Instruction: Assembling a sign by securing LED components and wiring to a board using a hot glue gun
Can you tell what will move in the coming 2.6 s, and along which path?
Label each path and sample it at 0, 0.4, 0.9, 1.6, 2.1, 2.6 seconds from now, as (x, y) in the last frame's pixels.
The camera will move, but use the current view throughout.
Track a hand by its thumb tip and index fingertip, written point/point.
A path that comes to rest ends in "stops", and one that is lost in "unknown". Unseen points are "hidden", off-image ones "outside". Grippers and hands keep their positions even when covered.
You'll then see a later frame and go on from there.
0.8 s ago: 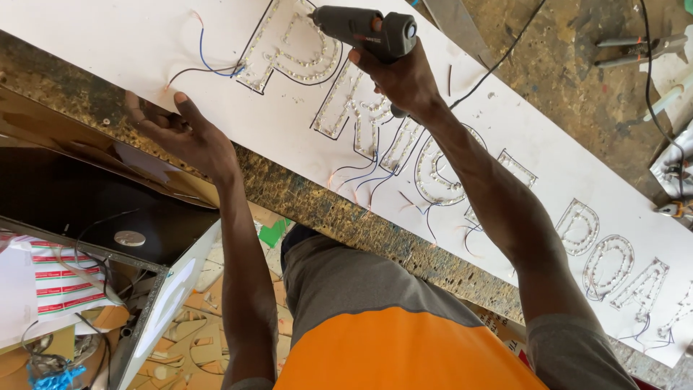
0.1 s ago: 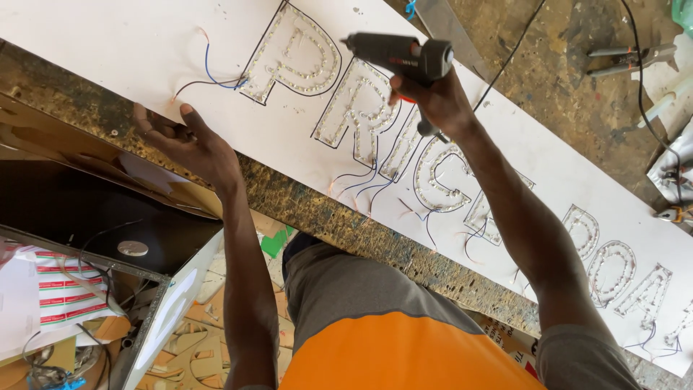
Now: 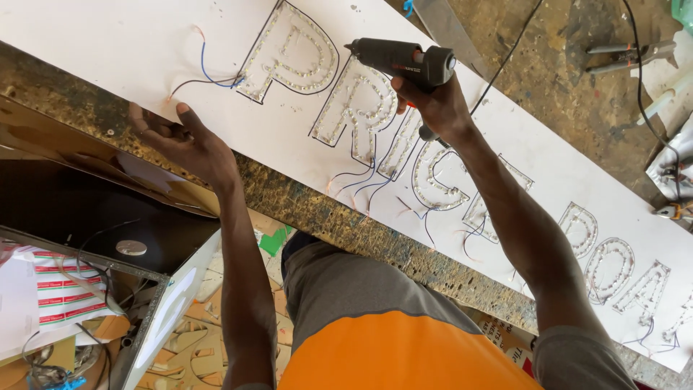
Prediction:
black hot glue gun: (406, 62) (390, 63) (386, 68) (410, 82) (393, 158) (416, 196)
right hand: (390, 81)/(391, 65) (377, 85)/(384, 67) (371, 93)/(375, 73) (395, 112)/(394, 91) (392, 183)/(391, 142) (425, 208)/(420, 176)

